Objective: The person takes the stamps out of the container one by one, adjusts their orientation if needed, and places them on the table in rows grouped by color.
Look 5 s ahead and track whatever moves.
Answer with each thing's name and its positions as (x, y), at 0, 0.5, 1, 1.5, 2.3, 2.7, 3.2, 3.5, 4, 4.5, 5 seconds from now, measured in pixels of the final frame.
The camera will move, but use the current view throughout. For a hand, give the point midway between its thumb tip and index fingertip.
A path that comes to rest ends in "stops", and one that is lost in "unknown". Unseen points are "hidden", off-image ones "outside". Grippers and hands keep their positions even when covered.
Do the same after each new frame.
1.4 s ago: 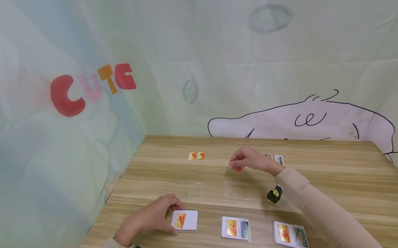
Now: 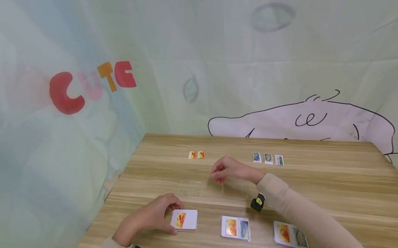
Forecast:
right hand: (205, 175) (199, 180) (191, 187) (188, 192) (183, 196) (182, 199) (181, 202) (181, 203) (179, 205) (178, 208) (177, 209)

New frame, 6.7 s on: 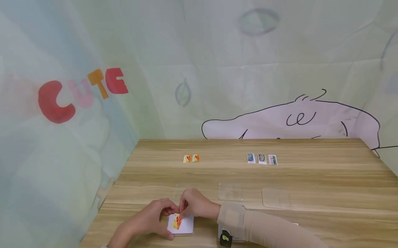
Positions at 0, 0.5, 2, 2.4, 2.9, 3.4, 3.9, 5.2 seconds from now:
yellow and red stamp: (177, 222) (178, 221) (177, 220) (177, 219) (178, 217) (179, 216) (181, 214) (189, 203)
right hand: (173, 213) (174, 213) (174, 212) (174, 212) (176, 209) (176, 207) (177, 206) (184, 195)

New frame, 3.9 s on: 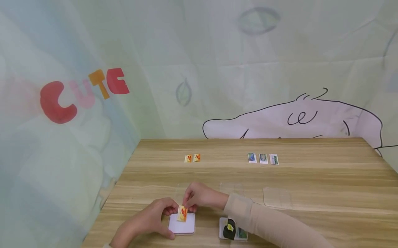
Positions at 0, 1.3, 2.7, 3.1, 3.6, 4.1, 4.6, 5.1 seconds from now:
yellow and red stamp: (182, 214) (190, 202) (197, 190) (199, 189) (200, 187) (201, 185) (203, 181) (205, 178)
right hand: (178, 205) (185, 195) (193, 183) (194, 182) (196, 181) (197, 179) (198, 175) (200, 172)

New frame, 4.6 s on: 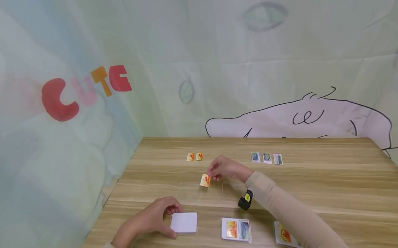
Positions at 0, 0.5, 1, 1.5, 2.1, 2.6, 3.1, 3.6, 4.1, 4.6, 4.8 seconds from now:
yellow and red stamp: (205, 180) (207, 177) (209, 175) (210, 170) (212, 166) (212, 163) (212, 160) (212, 158) stops
right hand: (200, 174) (202, 171) (204, 169) (205, 164) (207, 161) (207, 157) (207, 156) (207, 153) stops

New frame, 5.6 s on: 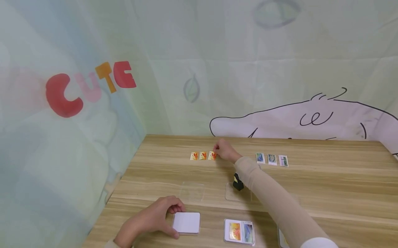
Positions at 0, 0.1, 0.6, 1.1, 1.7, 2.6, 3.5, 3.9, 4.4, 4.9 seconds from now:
left hand: (175, 223) (175, 222) (175, 223) (175, 223) (175, 222) (182, 216) (207, 218) (215, 221) (220, 221) (222, 220)
right hand: (207, 151) (207, 151) (207, 151) (206, 151) (207, 151) (210, 153) (216, 158) (223, 160) (232, 165) (243, 169)

